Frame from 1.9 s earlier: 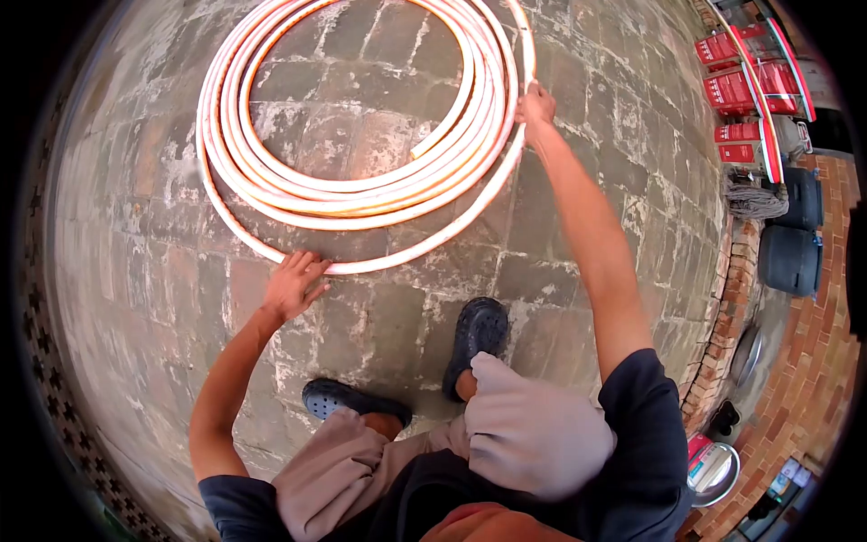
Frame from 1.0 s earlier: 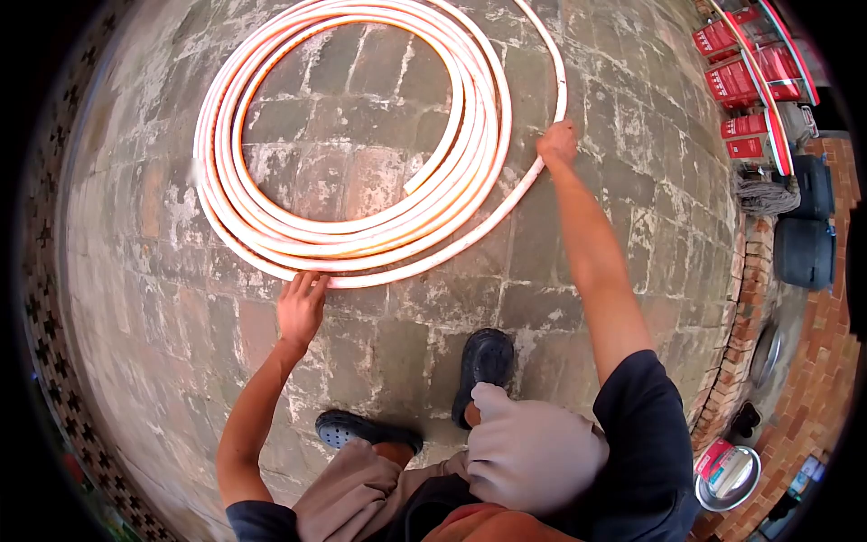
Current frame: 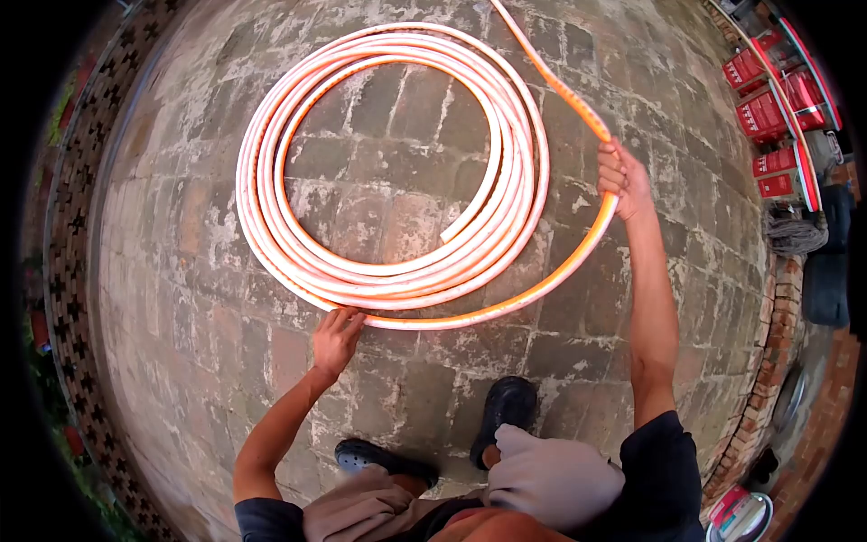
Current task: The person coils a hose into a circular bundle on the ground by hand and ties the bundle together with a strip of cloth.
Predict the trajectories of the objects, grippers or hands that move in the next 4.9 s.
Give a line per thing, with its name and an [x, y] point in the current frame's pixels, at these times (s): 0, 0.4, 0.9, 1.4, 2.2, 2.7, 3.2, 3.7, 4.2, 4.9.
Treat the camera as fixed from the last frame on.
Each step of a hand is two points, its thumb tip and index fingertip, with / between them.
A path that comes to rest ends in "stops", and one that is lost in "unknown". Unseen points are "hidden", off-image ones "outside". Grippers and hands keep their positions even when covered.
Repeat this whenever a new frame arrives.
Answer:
orange and white hose: [393, 168] [393, 166] [392, 167] [390, 169] [397, 170] [417, 161] [422, 144] [428, 144] [415, 145] [370, 136]
left hand: [360, 326]/[364, 316] [354, 325]/[366, 311] [358, 323]/[368, 313] [357, 323]/[367, 313] [358, 319]/[368, 308] [365, 315]/[373, 297] [394, 265]/[399, 248] [513, 59]/[538, 51] [427, 37]/[437, 33] [196, 120]/[197, 112]
right hand: [616, 139]/[616, 151] [602, 198]/[600, 200] [602, 176]/[615, 167] [583, 177]/[592, 177] [597, 191]/[600, 195] [557, 128]/[588, 125] [493, 135]/[530, 105] [498, 137]/[523, 103] [499, 134]/[519, 96] [499, 143]/[498, 101]

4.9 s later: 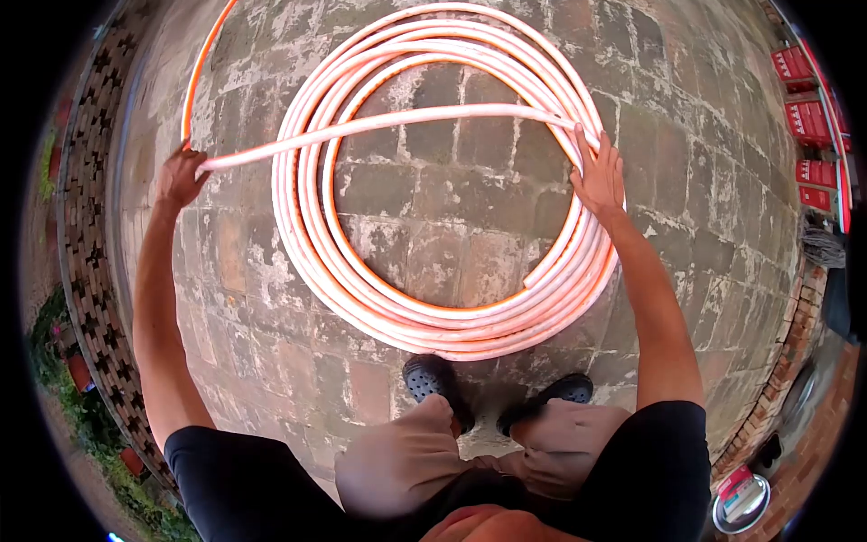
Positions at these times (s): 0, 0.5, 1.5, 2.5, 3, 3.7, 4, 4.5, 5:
orange and white hose: [444, 183] [449, 195] [449, 191] [451, 202] [448, 190] [458, 182] [456, 187] [457, 197] [450, 198]
left hand: [209, 171]/[206, 163] [393, 218]/[378, 230] [286, 261]/[282, 270] [390, 165]/[405, 129] [287, 114]/[291, 109] [322, 331]/[323, 336] [381, 320]/[381, 320] [385, 295]/[387, 292] [343, 223]/[298, 205]
right hand: [579, 176]/[583, 131] [558, 172]/[583, 132] [450, 92]/[431, 99] [448, 178]/[425, 183] [454, 262]/[432, 266] [320, 164]/[323, 181] [337, 225]/[329, 225] [370, 267]/[351, 231] [353, 282]/[343, 300]

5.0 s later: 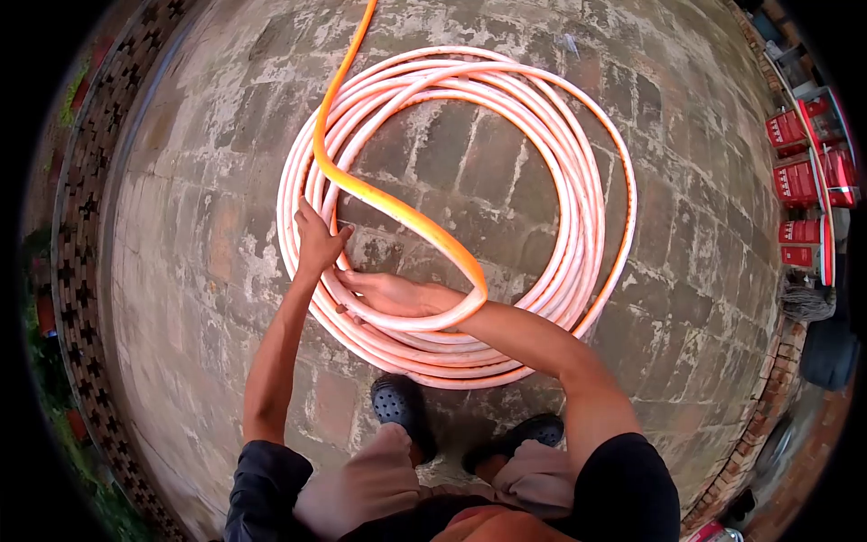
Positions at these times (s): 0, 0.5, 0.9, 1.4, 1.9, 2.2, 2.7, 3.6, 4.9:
orange and white hose: [450, 217] [443, 224] [445, 228] [464, 224] [503, 222] [480, 219] [464, 219] [454, 213] [454, 218]
left hand: [344, 225]/[306, 198] [300, 242]/[309, 250] [310, 300]/[311, 296] [488, 188]/[519, 149] [422, 58]/[425, 57] [315, 92]/[293, 94] [334, 238]/[316, 242] [390, 245]/[402, 247] [448, 245]/[416, 253]
right hand: [347, 274]/[333, 289] [539, 175]/[520, 183] [571, 286]/[567, 299] [538, 267]/[551, 237] [617, 386]/[622, 354] [640, 254]/[639, 243] [553, 159]/[551, 139] [376, 142]/[376, 143] [472, 175]/[469, 172]

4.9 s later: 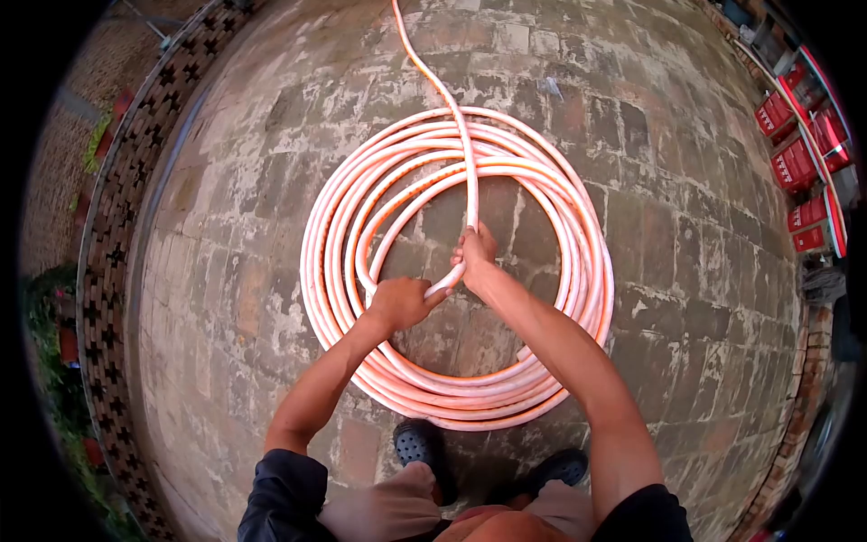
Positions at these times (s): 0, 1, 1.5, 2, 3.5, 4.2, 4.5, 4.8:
orange and white hose: [457, 268] [450, 275] [452, 277] [455, 285] [459, 281] [466, 268] [475, 265] [477, 265]
left hand: [451, 292]/[425, 303] [386, 264]/[380, 245] [329, 298]/[311, 290] [407, 364]/[403, 350] [377, 330]/[383, 320] [514, 280]/[532, 241] [483, 197]/[488, 193] [349, 156]/[342, 151]
right hand: [471, 227]/[468, 225] [508, 246]/[499, 240] [619, 309]/[609, 307] [485, 322]/[483, 310] [533, 344]/[525, 333] [583, 243]/[591, 237] [593, 414]/[600, 405] [683, 371]/[682, 367]

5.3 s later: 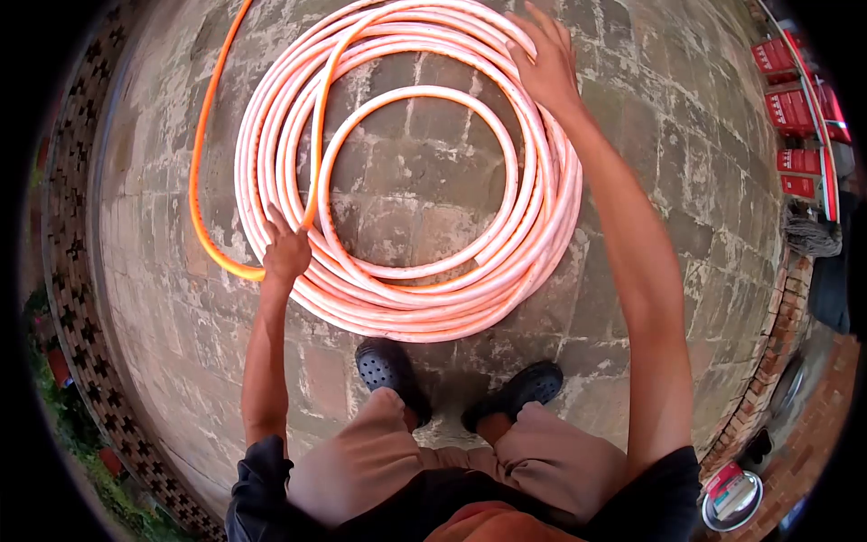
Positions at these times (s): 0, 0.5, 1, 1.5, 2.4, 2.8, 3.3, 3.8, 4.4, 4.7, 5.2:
orange and white hose: [409, 171] [392, 176] [351, 184] [380, 185] [401, 190] [418, 178] [398, 168] [388, 168] [402, 179] [396, 187] [362, 189]
left hand: [308, 228]/[273, 209] [229, 241]/[215, 246] [137, 191]/[113, 193] [356, 316]/[369, 297] [363, 322]/[370, 268] [468, 336]/[478, 273] [465, 342]/[475, 274] [357, 186]/[312, 192] [205, 165]/[188, 187] [413, 260]/[358, 217] [398, 153]/[379, 106]
right hand: [515, 41]/[516, 18] [536, 230]/[558, 191] [521, 198]/[538, 154] [475, 174]/[429, 150] [530, 322]/[514, 314] [602, 192]/[610, 178] [523, 75]/[525, 55] [587, 287]/[591, 290] [571, 81]/[559, 70] [484, 53]/[471, 32] [404, 205]/[399, 198]

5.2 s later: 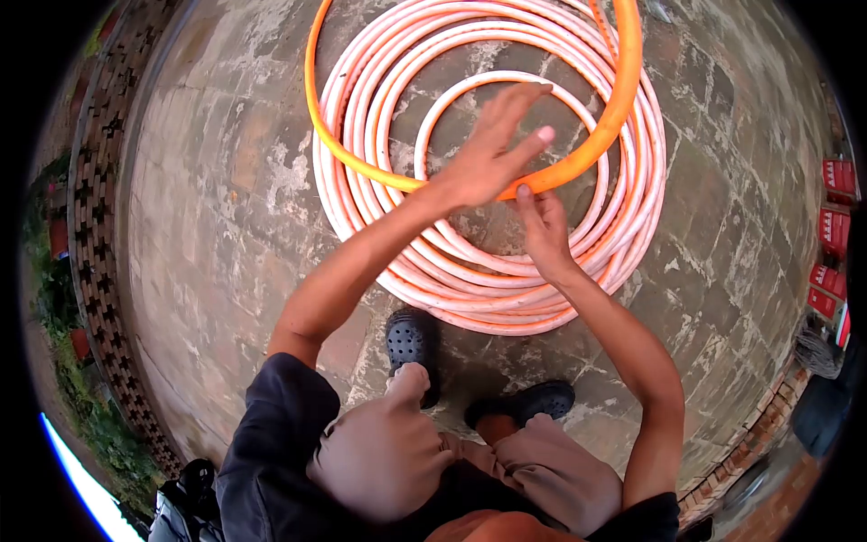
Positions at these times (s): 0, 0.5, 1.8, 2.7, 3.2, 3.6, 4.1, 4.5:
orange and white hose: [488, 160] [497, 164] [526, 193] [517, 172] [517, 167] [519, 175] [552, 164] [536, 89]
left hand: [553, 143]/[543, 90] [351, 262]/[332, 249] [386, 252]/[396, 259] [572, 312]/[551, 250] [608, 308]/[601, 245] [626, 280]/[594, 229] [658, 285]/[645, 228] [605, 493]/[634, 317]
right hand: [516, 191]/[509, 182] [453, 72]/[444, 70] [757, 183]/[777, 190] [643, 254]/[659, 241] [619, 248]/[627, 243] [639, 235]/[629, 238] [718, 236]/[660, 197] [845, 291]/[677, 138]

